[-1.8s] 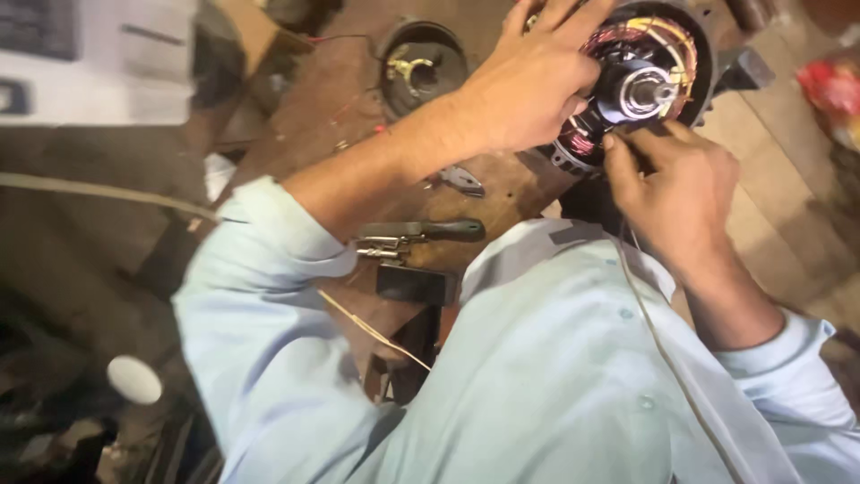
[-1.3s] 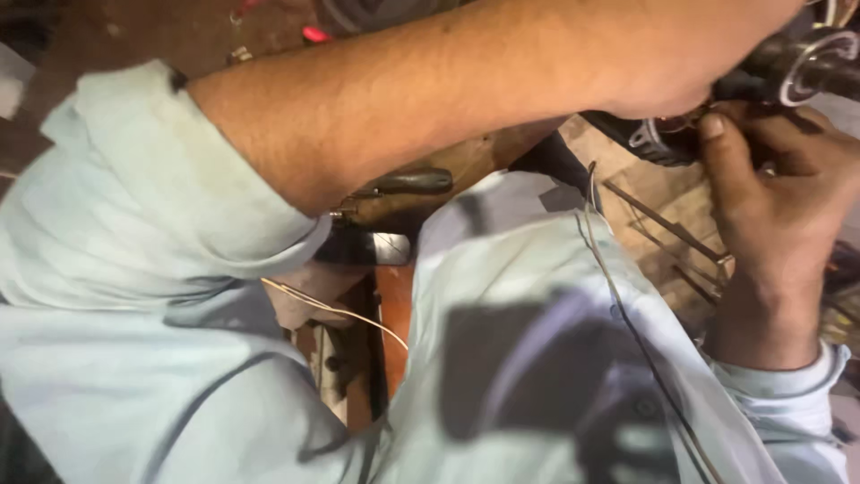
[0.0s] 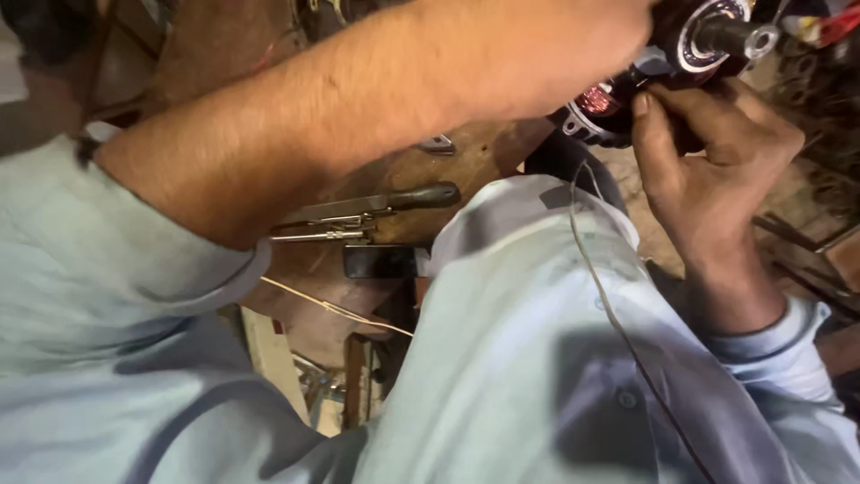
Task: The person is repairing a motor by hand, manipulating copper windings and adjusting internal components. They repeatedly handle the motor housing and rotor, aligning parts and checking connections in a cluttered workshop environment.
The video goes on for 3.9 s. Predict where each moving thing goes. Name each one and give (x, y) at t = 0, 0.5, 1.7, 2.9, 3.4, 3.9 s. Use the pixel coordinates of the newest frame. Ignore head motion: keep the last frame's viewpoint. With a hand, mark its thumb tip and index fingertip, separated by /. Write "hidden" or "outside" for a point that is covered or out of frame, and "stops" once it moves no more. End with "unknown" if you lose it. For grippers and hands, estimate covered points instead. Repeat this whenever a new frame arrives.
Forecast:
open electric motor with copper windings and rotor: (658, 60) (652, 53) (643, 75) (637, 79) (630, 83) (623, 85)
right hand: (655, 110)/(655, 92) (641, 106)/(653, 97) (634, 123)/(670, 141) (623, 117)/(684, 110) unknown

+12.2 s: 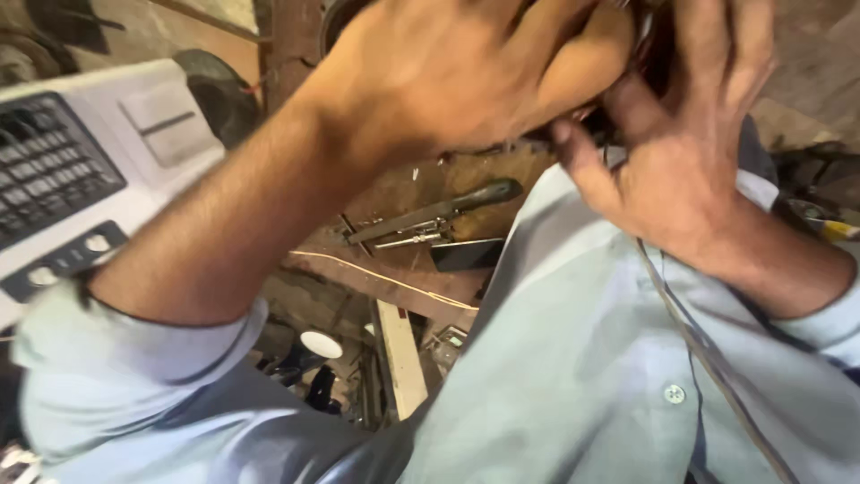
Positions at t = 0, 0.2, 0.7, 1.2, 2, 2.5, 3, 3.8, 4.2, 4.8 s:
open electric motor with copper windings and rotor: (632, 60) (602, 30) (568, 42) (588, 17) (584, 9) (584, 118) (644, 118) (637, 113) (610, 108) (566, 32)
left hand: (547, 75)/(573, 9) (539, 94)/(572, 41) (517, 79)/(513, 83) (529, 64)/(499, 91) (561, 42)/(543, 49) (653, 37)/outside outside outside outside unknown
right hand: (577, 141)/(598, 66) (563, 173)/(583, 110) (560, 177)/(563, 132) (585, 207)/(613, 140) (604, 209)/(585, 179) (694, 181)/(670, 156) (781, 184)/(762, 164) (594, 206)/(615, 126) (578, 207)/(561, 152) (567, 175)/(577, 108)

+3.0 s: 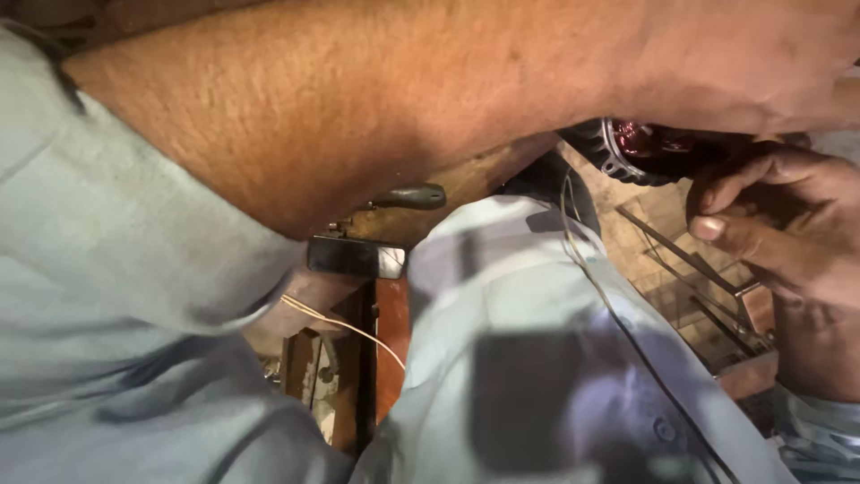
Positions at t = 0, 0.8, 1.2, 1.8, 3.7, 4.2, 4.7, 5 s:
open electric motor with copper windings and rotor: (665, 145) (671, 138) (660, 124) (703, 44) (691, 78) (690, 73) (684, 85) (697, 78)
left hand: (836, 105)/outside (827, 113)/(850, 65) (821, 104)/(838, 55) unknown
right hand: (712, 226)/(713, 209) (620, 194)/(678, 138) (597, 191)/(674, 133) (604, 160)/(666, 109) (695, 128)/(719, 106) (691, 126)/(696, 137) (662, 123)/(669, 116) (631, 130)/(628, 122)

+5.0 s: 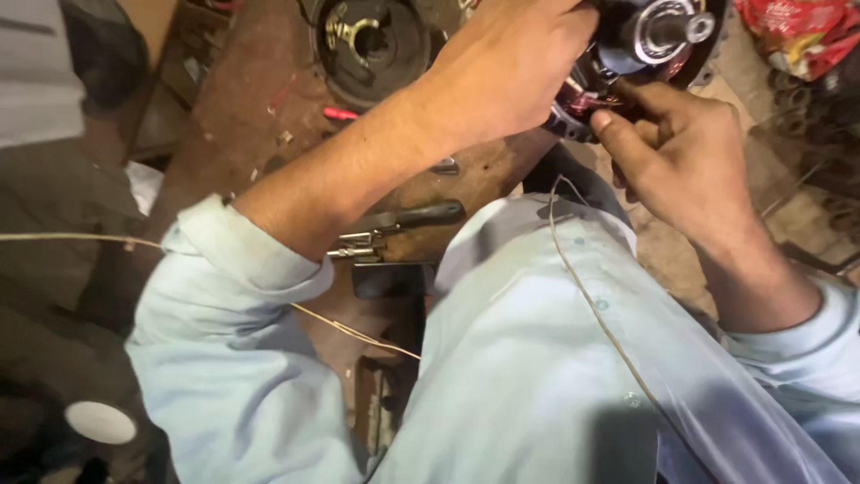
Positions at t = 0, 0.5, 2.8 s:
open electric motor with copper windings and rotor: (638, 54) (637, 54) (610, 124)
left hand: (558, 64)/(572, 40) (576, 64)/(576, 55) (562, 92)/(566, 81)
right hand: (602, 118)/(603, 113) (601, 127)/(599, 143) (590, 181)/(621, 138)

